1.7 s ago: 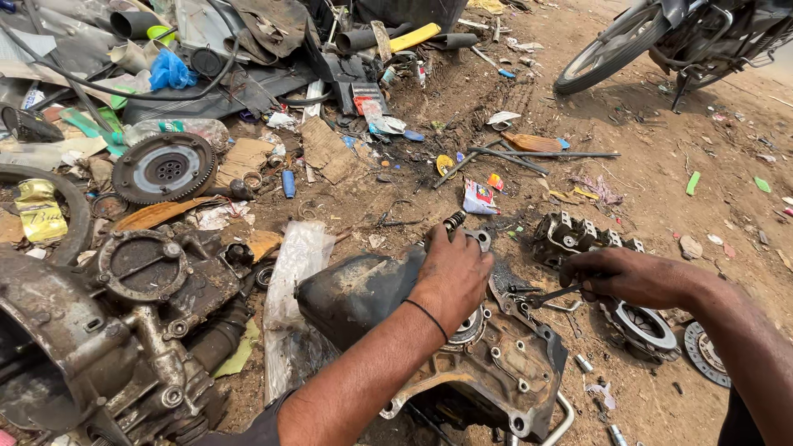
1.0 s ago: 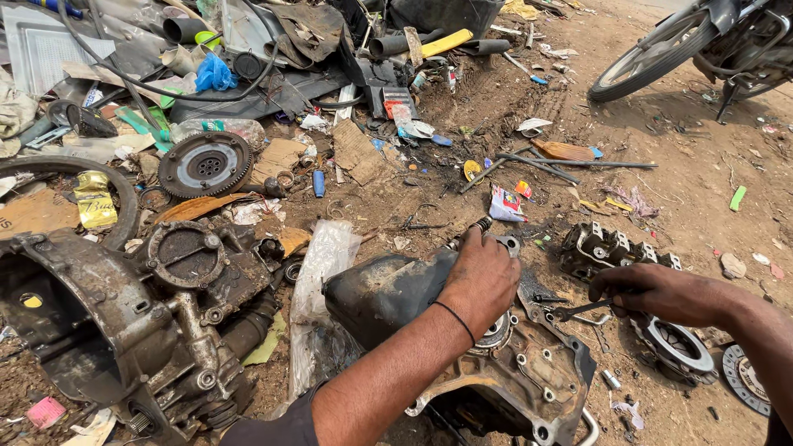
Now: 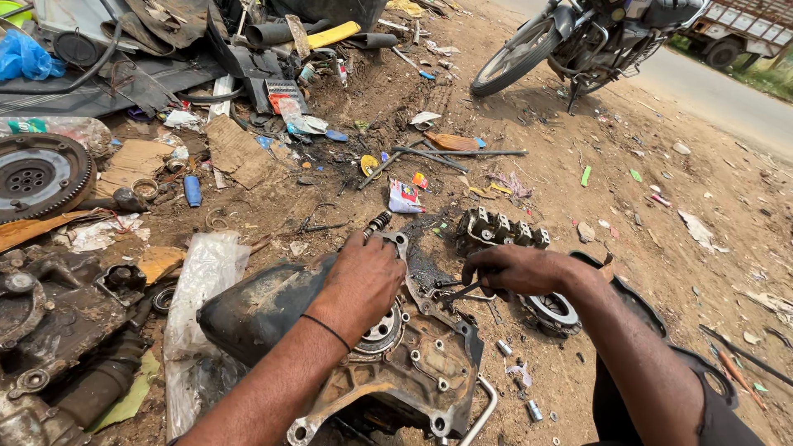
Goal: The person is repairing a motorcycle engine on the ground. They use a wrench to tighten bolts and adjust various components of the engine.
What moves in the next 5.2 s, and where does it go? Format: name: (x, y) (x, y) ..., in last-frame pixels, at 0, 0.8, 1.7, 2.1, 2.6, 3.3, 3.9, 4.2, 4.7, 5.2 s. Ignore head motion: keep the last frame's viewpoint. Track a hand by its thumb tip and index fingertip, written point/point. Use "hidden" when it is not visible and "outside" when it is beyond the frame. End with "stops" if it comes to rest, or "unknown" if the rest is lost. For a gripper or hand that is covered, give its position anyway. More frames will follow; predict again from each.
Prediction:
dark metal wrench: (461, 292) (468, 296) (455, 296) (451, 299) (455, 298) (459, 288) (449, 293) (413, 253) (396, 275) (397, 273)
left hand: (396, 282)/(389, 277) (393, 289)/(373, 286) (388, 288)/(398, 274) (397, 284)/(394, 275) (396, 282)/(376, 284) (408, 276)/(408, 266) (380, 251)/(385, 241) (358, 251)/(372, 220) (369, 253)/(376, 239) (373, 267)/(377, 242)
right hand: (483, 284)/(466, 274) (486, 290)/(468, 289) (476, 287)/(456, 287) (472, 290)/(456, 290) (477, 290)/(458, 289) (483, 280)/(461, 276) (460, 290)/(458, 295) (433, 262)/(445, 278) (407, 289)/(404, 285) (402, 284)/(403, 296)

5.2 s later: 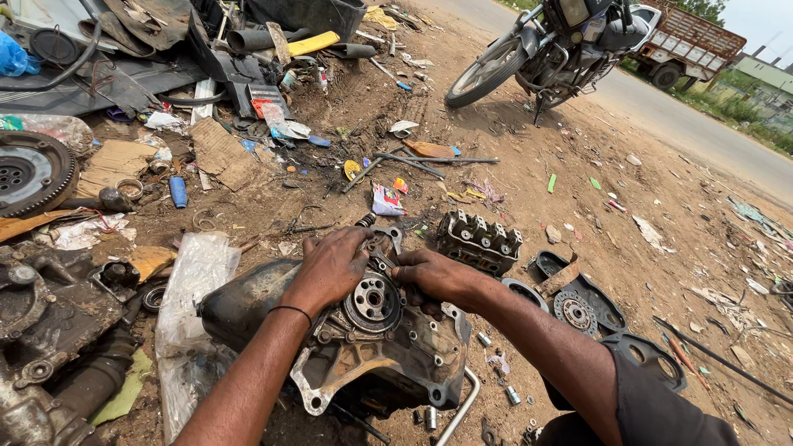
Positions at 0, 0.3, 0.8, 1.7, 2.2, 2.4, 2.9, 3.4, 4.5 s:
left hand: (363, 259)/(366, 236) (368, 272)/(364, 238) (370, 269)/(364, 230) (368, 268)/(366, 239) (371, 268)/(370, 238) (374, 274)/(371, 239) (371, 274)/(367, 239) (378, 285)/(366, 238) (365, 279)/(373, 256)
right hand: (392, 272)/(392, 284) (396, 260)/(405, 268) (384, 267)/(391, 269) (380, 266)/(392, 278) (385, 266)/(392, 278) (385, 271)/(390, 272) (380, 260)/(384, 266) (377, 268)/(390, 270) (383, 262)/(399, 265)

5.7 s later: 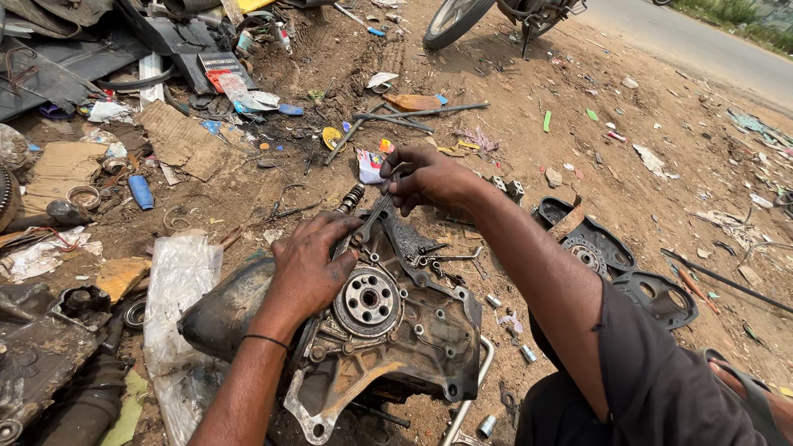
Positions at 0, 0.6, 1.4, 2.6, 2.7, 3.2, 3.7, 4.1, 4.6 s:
dark metal wrench: (375, 213) (373, 216) hidden (370, 266) (371, 267) (383, 242) (421, 219) (453, 198) (467, 214)
left hand: (357, 259)/(357, 224) (358, 260)/(358, 224) (354, 250)/(349, 233) (355, 256)/(362, 227) (355, 256)/(362, 226) (350, 255)/(359, 220) (305, 212)/(313, 199) (352, 246)/(357, 238) (368, 233)/(356, 221)
right hand: (392, 188)/(386, 177) (394, 174)/(387, 165) (356, 234)/(352, 220) (385, 287)/(382, 302) (389, 281)/(381, 294) (409, 242)/(416, 250) (298, 206)/(291, 194) (447, 164)/(445, 165) (461, 176)/(458, 176)

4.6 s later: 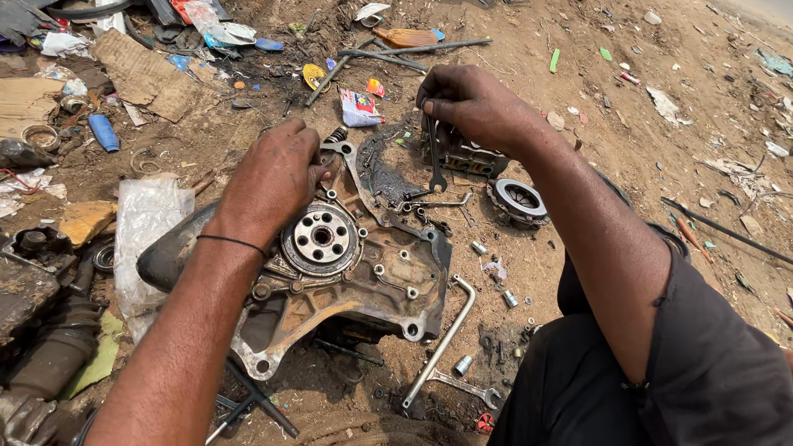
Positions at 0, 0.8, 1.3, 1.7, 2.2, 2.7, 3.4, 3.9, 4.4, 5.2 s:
dark metal wrench: (435, 155) (442, 177) (440, 178) (430, 187) (419, 213) (435, 251) (392, 264) (359, 319) (352, 312) (353, 291)
engine block with black oil pan: (306, 264) (306, 264) (306, 264) (306, 264) (306, 264) (306, 264) (301, 276) (289, 279) (279, 289) (275, 297)
left hand: (325, 178)/(311, 165) (310, 191)/(316, 175) (319, 188)/(312, 171) (318, 188)/(308, 177) (310, 188)/(308, 177) (322, 187)/(314, 166) (323, 190)/(304, 178) (315, 200)/(308, 170) (325, 204)/(309, 149) (340, 207)/(315, 171)
right hand: (425, 110)/(424, 111) (431, 128)/(428, 130) (431, 135)/(427, 135) (422, 142)/(418, 143) (424, 183)/(426, 180) (432, 239)/(430, 236) (406, 248)/(424, 254) (364, 314)/(361, 340) (359, 316)/(360, 334) (353, 304)/(369, 294)

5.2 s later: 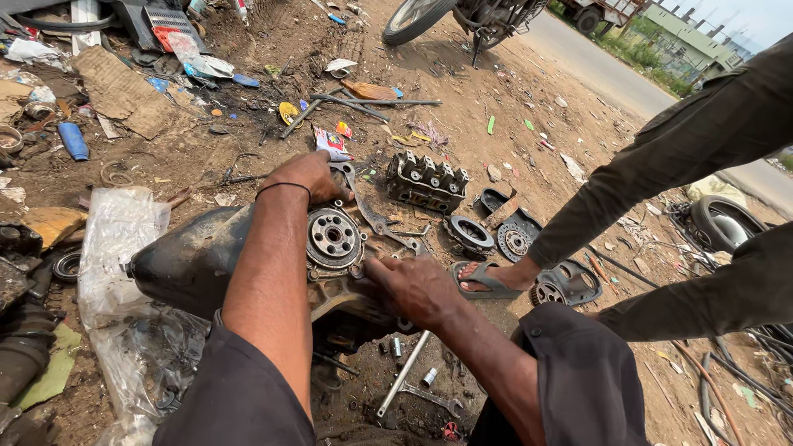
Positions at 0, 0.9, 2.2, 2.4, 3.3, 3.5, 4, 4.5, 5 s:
dark metal wrench: (363, 271) hidden (387, 253) (358, 237) (386, 275) (392, 284) hidden hidden hidden
engine block with black oil pan: (305, 266) (332, 239) stops
left hand: (350, 202)/(325, 171) (288, 149)/(282, 147) (337, 155)/(328, 147) (324, 149)/(319, 142) (293, 129)/(295, 123) (270, 127)/(274, 126) (320, 149)/(314, 141) (358, 193)/(357, 173) (301, 138)/(296, 132)
right hand: (364, 281)/(375, 275) (330, 314)/(320, 301) (418, 239)/(410, 242) (347, 200)/(337, 190) (340, 268)/(328, 271) (421, 333)/(417, 333) (410, 291)/(407, 271) (418, 226)/(408, 216) (370, 206)/(358, 208)

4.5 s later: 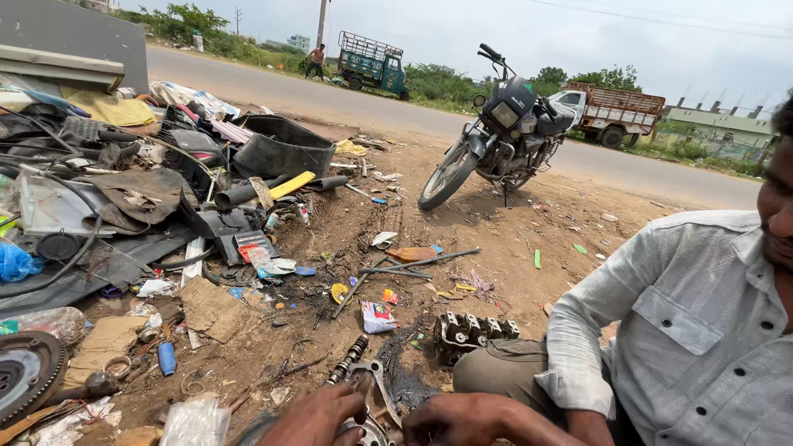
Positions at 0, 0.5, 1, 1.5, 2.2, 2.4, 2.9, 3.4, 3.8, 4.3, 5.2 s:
left hand: (362, 435)/(363, 408) (292, 405)/(291, 396) (333, 382)/(327, 329) outside outside outside outside outside outside outside outside
right hand: outside outside (347, 428)/(356, 412) outside outside outside outside outside outside outside (342, 434)/(346, 420)

